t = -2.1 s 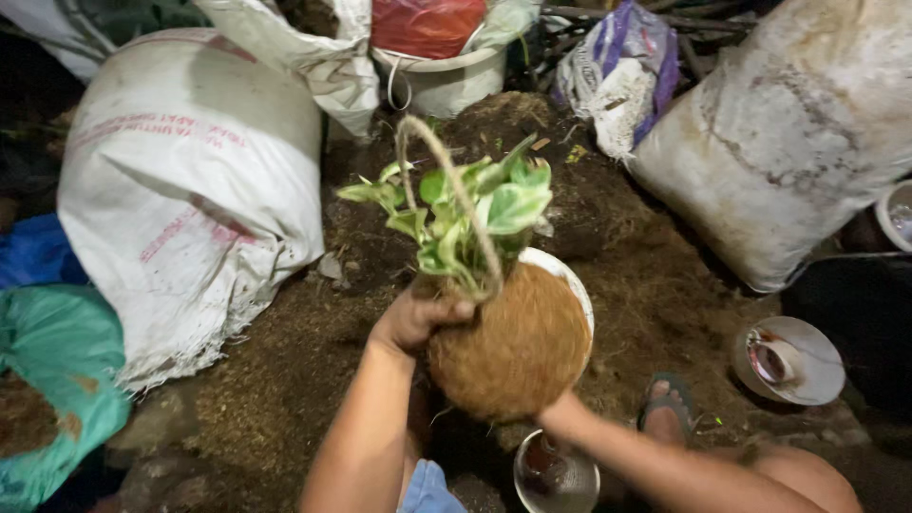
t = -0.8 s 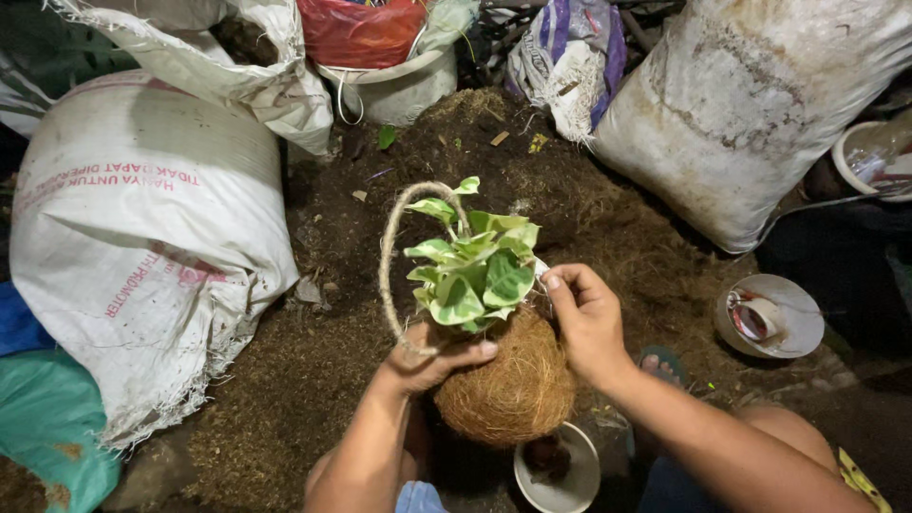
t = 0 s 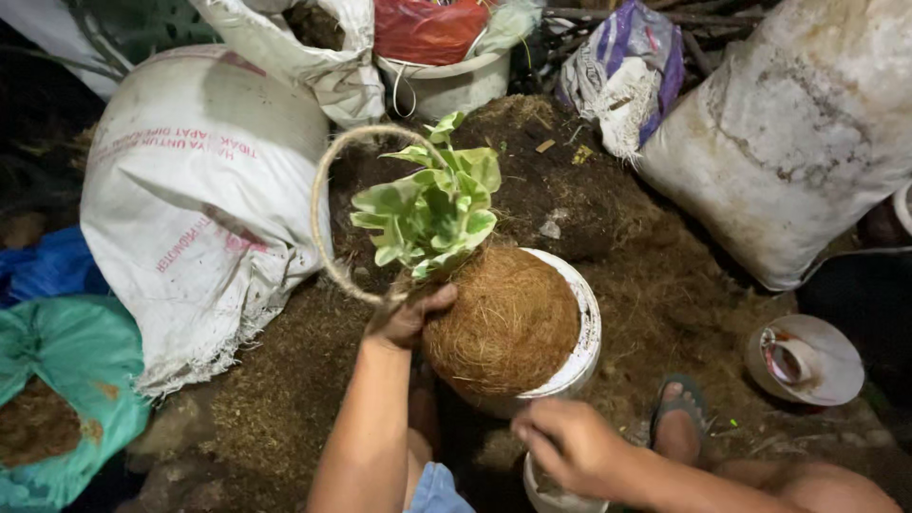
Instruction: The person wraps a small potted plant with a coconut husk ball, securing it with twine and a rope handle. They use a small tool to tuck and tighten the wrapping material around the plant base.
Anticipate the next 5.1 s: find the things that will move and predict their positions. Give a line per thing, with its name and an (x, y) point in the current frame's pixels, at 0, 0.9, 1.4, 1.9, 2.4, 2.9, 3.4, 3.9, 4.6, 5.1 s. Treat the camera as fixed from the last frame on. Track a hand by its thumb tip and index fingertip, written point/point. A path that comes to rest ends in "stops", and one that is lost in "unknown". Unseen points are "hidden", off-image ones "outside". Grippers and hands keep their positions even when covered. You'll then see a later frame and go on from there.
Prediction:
variegated plant in coconut husk ball with rope handle: (482, 292) (494, 313) (521, 356) (513, 287) (570, 274) (563, 300) (576, 306) (575, 302) (585, 306) (550, 308)
left hand: (452, 285)/(449, 238) (424, 284)/(456, 239) (443, 303)/(492, 264) (480, 295)/(492, 236) (485, 278)/(495, 226) (500, 287)/(486, 251) (511, 271)/(507, 265) (476, 244)/(511, 247) (502, 280)/(529, 264) (487, 257)/(538, 270)
right hand: (530, 440)/(531, 428) (543, 477)/(530, 454) (540, 329)/(523, 324) (613, 310)/(566, 304) (645, 275)/(594, 255) (629, 271)/(585, 271) (639, 290)/(584, 263) (635, 291)/(583, 285) (645, 292)/(621, 253) (602, 301)/(568, 300)

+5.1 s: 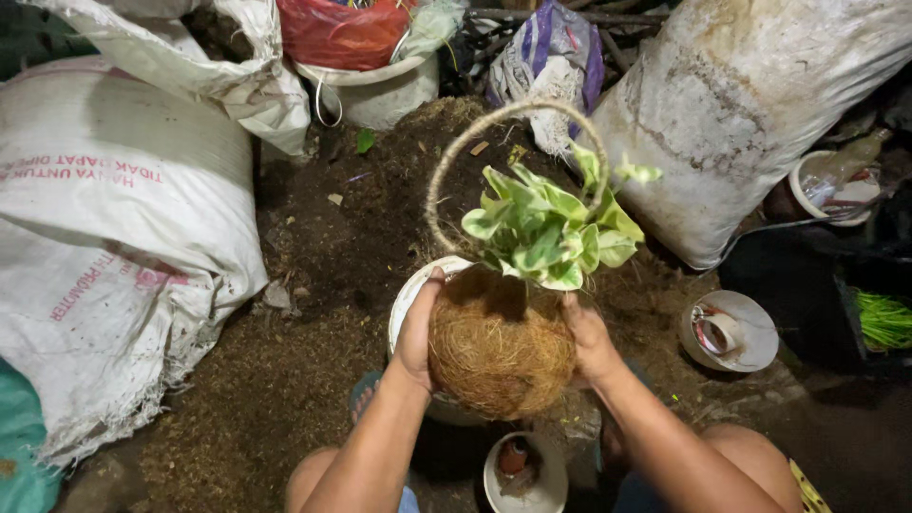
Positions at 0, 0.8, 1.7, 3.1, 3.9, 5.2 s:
variegated plant in coconut husk ball with rope handle: (507, 311) (538, 310) (512, 311) (517, 299) (511, 289) (517, 298)
left hand: (439, 266)/(491, 274) (459, 295)/(470, 262) (405, 280)/(478, 277) (440, 329)/(433, 260) (403, 318)/(459, 286) (416, 289)/(437, 246)
right hand: (557, 298)/(525, 298) (605, 287)/(567, 265) (593, 293)/(554, 274) (573, 289)/(533, 280) (524, 349)/(542, 304) (587, 277)/(548, 262)

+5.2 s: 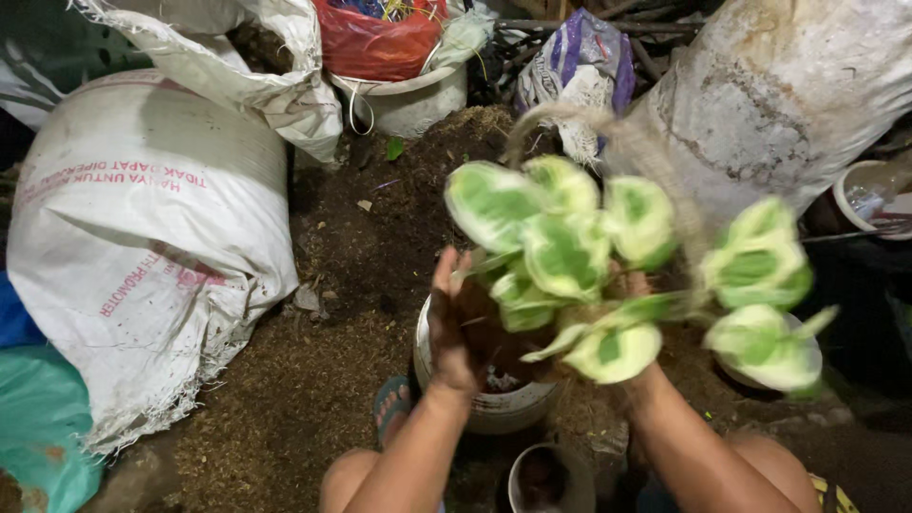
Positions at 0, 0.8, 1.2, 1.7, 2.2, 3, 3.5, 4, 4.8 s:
variegated plant in coconut husk ball with rope handle: (539, 299) (531, 318) (533, 328) (533, 313) (529, 313) (549, 311) (546, 314) (532, 301) (556, 299)
left hand: (439, 287)/(460, 247) (479, 327)/(480, 299) (466, 337)/(474, 291) (438, 270)/(457, 273) (430, 295)/(475, 277) (457, 283)/(476, 246) (433, 292)/(496, 285) (432, 294)/(482, 270) (452, 300)/(490, 268)
right hand: (610, 281)/(570, 265) (605, 303)/(585, 255) (596, 281)/(555, 259) (586, 285)/(557, 282) (622, 268)/(575, 242) (596, 283)/(554, 288) (598, 278)/(558, 276) (634, 273)/(567, 254) (649, 289)/(600, 259)

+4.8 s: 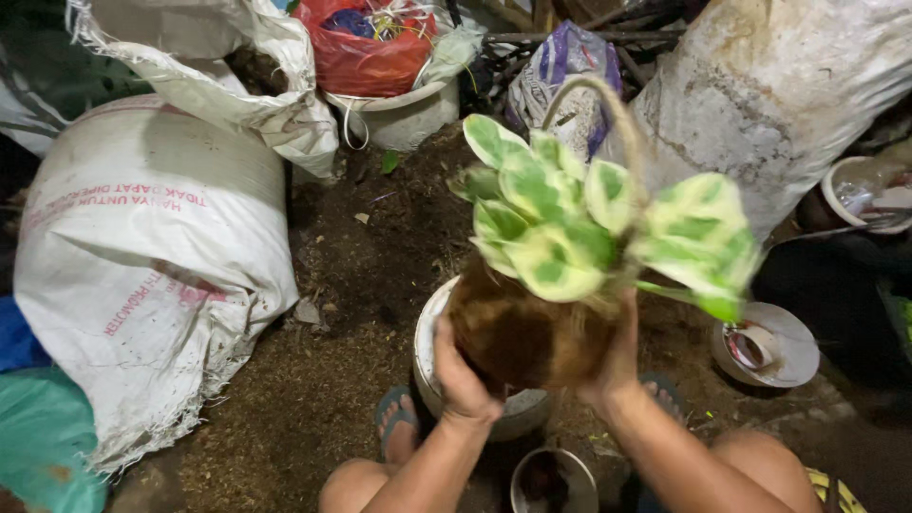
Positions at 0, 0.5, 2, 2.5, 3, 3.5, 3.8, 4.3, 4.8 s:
variegated plant in coconut husk ball with rope handle: (539, 306) (509, 322) (527, 328) (538, 316) (526, 322) (540, 308) (536, 310) (534, 295) (547, 311)
left hand: (437, 313)/(474, 279) (456, 383)/(460, 286) (425, 289)/(488, 273) (441, 309)/(505, 285) (439, 294)/(488, 283) (413, 295)/(467, 303) (451, 291)/(507, 284) (433, 299)/(489, 274) (429, 295)/(500, 278)
right hand: (627, 293)/(581, 266) (606, 273)/(561, 265) (597, 291)/(545, 290) (599, 288)/(567, 271) (588, 278)/(558, 264) (605, 285)/(559, 274) (605, 265)/(560, 260) (604, 283)/(543, 270) (610, 269)/(556, 258)

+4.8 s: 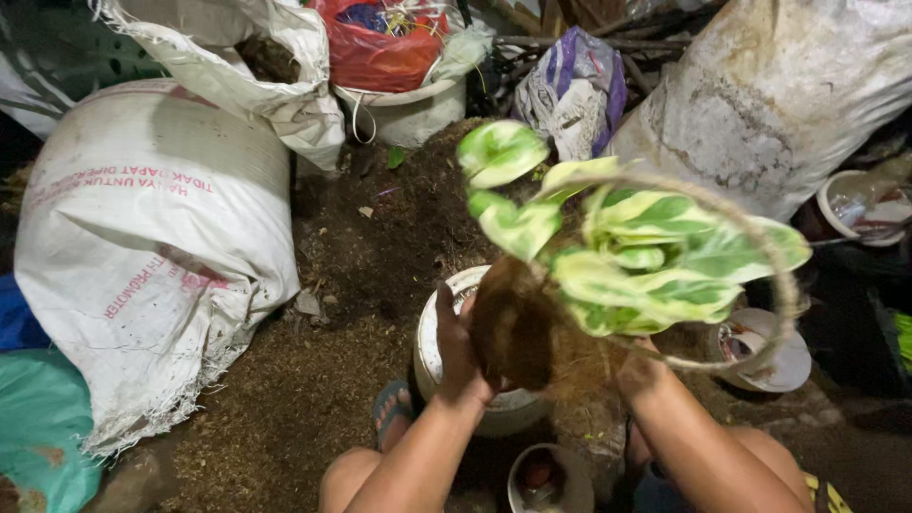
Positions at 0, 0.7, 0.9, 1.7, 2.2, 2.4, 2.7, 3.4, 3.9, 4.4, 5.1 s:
variegated plant in coconut husk ball with rope handle: (556, 306) (548, 314) (544, 320) (563, 291) (543, 311) (544, 314) (571, 287) (503, 368) (504, 399) (484, 311) (505, 351)
left hand: (441, 286)/(511, 272) (441, 291)/(512, 284) (457, 295)/(514, 288) (457, 280)/(461, 256) (477, 300)/(474, 260) (492, 301)/(475, 268) (465, 303)/(478, 260) (476, 380)/(486, 342) (421, 377)/(472, 341) (466, 319)/(438, 282) (495, 380)/(463, 336)
right hand: (620, 267)/(566, 256) (608, 258)/(574, 244) (600, 266)/(570, 252) (599, 280)/(560, 271) (588, 287)/(538, 277) (594, 288)/(544, 275) (632, 284)/(571, 268) (573, 424)/(625, 343) (729, 390)/(710, 360) outside outside

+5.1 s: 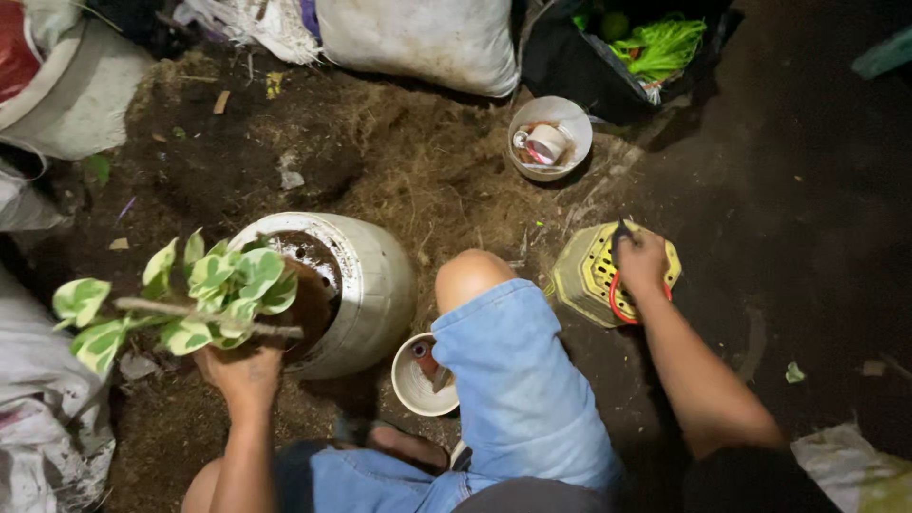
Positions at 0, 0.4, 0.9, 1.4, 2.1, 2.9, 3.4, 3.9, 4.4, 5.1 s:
variegated plant in coconut husk ball with rope handle: (264, 299) (245, 306) (232, 324) stops
dark cloth finger guards: (621, 239) (561, 240) (310, 431) (328, 413) (326, 417) (309, 410) (332, 405) (292, 426) (307, 425) (424, 329)
left hand: (277, 328)/(221, 311) (290, 332)/(193, 344) (294, 423)/(297, 392) (307, 419)/(306, 395) (313, 428)/(303, 408) (316, 436)/(300, 432) (333, 439)/(315, 434) (248, 417)/(245, 400) (305, 405)/(296, 385) (333, 344)/(233, 355)
right hand: (625, 236)/(630, 232) (571, 231)/(570, 227) (320, 451)/(295, 428) (354, 397)/(338, 388) (342, 402)/(320, 392) (337, 398)/(324, 385) (343, 393)/(321, 376) (350, 428)/(313, 395) (334, 482)/(308, 429) (421, 336)/(408, 315)

